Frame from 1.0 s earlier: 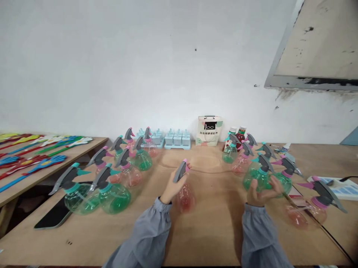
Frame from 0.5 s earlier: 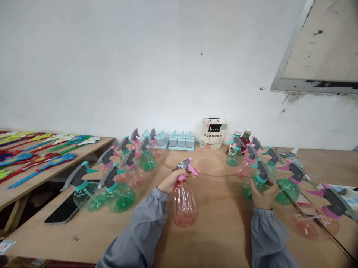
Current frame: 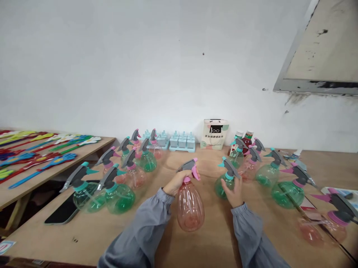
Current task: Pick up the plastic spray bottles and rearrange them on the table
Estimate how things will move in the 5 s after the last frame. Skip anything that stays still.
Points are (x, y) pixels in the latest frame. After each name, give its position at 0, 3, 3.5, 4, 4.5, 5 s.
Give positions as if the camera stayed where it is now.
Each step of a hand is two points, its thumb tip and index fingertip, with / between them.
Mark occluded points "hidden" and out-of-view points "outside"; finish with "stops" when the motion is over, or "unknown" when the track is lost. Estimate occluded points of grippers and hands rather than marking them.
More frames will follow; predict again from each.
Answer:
pink spray bottle: (190, 201) (169, 148) stops
green spray bottle with teal collar: (225, 182) (226, 183) (216, 184) (191, 189) (185, 200) (188, 200)
pink spray bottle: (248, 165) (248, 165) (248, 165) (248, 165) (246, 167) (235, 176)
left hand: (193, 177)/(196, 173) (173, 155)/(165, 147) (205, 175)/(195, 155) (193, 171)/(191, 164) (189, 179)/(195, 173) (192, 177)/(196, 175)
right hand: (222, 179)/(228, 172) (221, 184)/(228, 176) (214, 189)/(218, 178) (243, 172)/(262, 167) (237, 170)/(251, 166) (226, 180)/(238, 172)

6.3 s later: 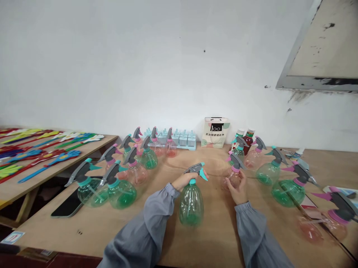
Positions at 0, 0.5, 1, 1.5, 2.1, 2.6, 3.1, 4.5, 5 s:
green spray bottle with teal collar: (191, 199) (179, 180) (170, 166) (164, 158) (167, 155) stops
pink spray bottle: (234, 174) (235, 174) (235, 174) (234, 174) (218, 179) (186, 189) (189, 196) (196, 199) (197, 196)
green spray bottle with teal collar: (237, 149) (237, 149) (237, 149) (237, 149) (237, 149) (236, 154) (231, 159) (234, 184) (234, 184)
left hand: (199, 177)/(204, 177) (184, 167)/(187, 161) unknown
right hand: (226, 178)/(238, 170) (226, 178)/(238, 170) (226, 178)/(238, 170) (226, 178)/(238, 170) (209, 187)/(220, 176) (233, 158)/(242, 155) (228, 160)/(239, 157) (226, 186)/(238, 179) (226, 186)/(239, 179)

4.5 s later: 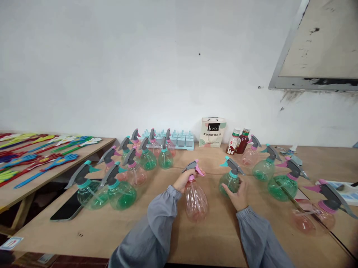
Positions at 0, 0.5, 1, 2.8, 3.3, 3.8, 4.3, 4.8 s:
pink spray bottle: (195, 197) (196, 193) (190, 195) (162, 169) stops
green spray bottle with teal collar: (230, 180) (230, 180) (229, 180) (209, 188) (193, 195) (190, 207) (189, 212) (191, 211)
pink spray bottle: (317, 212) (317, 212) (317, 212) (317, 212) (317, 212) (284, 208) (226, 175) (226, 176)
left hand: (196, 174)/(199, 172) (194, 173)/(196, 172) (192, 176)/(194, 176) (213, 188)/(199, 167) (196, 178)/(197, 170) (195, 177)/(199, 174) (192, 182)/(196, 181) (193, 180)/(194, 178)
right hand: (223, 184)/(236, 176) (224, 184)/(236, 176) (224, 184)/(235, 176) (203, 202)/(213, 183) unknown

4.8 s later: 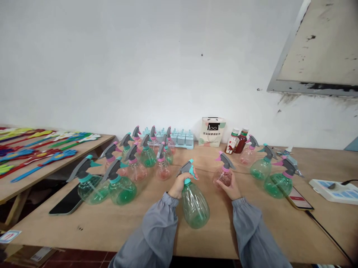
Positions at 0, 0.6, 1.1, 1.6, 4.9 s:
green spray bottle with teal collar: (194, 199) (196, 201) (168, 190) (153, 185) (152, 184)
pink spray bottle: (225, 173) (225, 174) (225, 174) (224, 174) (190, 187)
left hand: (193, 175)/(195, 173) (196, 178)/(199, 175) (177, 174)/(179, 167) (157, 170)/(157, 163) (191, 170)/(194, 168)

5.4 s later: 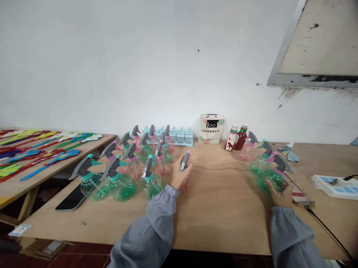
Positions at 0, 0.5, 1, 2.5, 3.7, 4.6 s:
pink spray bottle: (185, 175) (187, 168) (183, 142) (182, 136) stops
green spray bottle with pink collar: (272, 178) (266, 178) (251, 179) (194, 183) (190, 178) hidden
green spray bottle with teal collar: (261, 160) (261, 160) (261, 160) (232, 164) (222, 167) (221, 167)
left hand: (192, 163)/(190, 157) (191, 175)/(181, 163) (188, 147)/(179, 141) (196, 166)/(200, 163) (193, 164)/(198, 160) unknown
right hand: (264, 180)/(279, 178) (261, 180)/(275, 178) (247, 185)/(257, 179) (227, 167)/(237, 159) (217, 170)/(227, 161) (217, 171)/(226, 161)

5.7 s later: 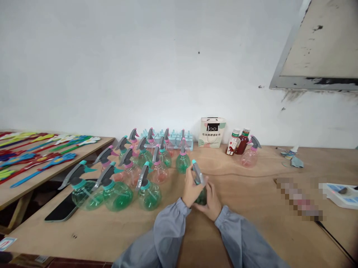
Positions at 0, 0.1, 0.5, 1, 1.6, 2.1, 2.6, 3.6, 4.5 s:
green spray bottle with teal collar: (200, 188) (195, 189) (191, 199) (189, 208) (192, 208) (192, 209) (194, 212) (182, 187) (181, 183)
pink spray bottle: (250, 154) (250, 154) (251, 153) (236, 171) (229, 184) (229, 184) (229, 184) (227, 185) (220, 184)
left hand: (208, 179)/(196, 164) (201, 175)/(194, 164) (196, 175)/(197, 171) (193, 182)/(198, 178) (191, 182)/(195, 179) (190, 182)/(194, 179) (194, 185)/(199, 180) (187, 182)/(180, 172) (189, 184)/(179, 175)
right hand: (193, 202)/(201, 181) (197, 200)/(203, 180) (245, 151)/(263, 151) (232, 176)/(240, 169) (224, 190)/(231, 180) (225, 191)/(231, 180) (224, 191)/(231, 180) (222, 195)/(230, 182) (214, 178)/(209, 163)

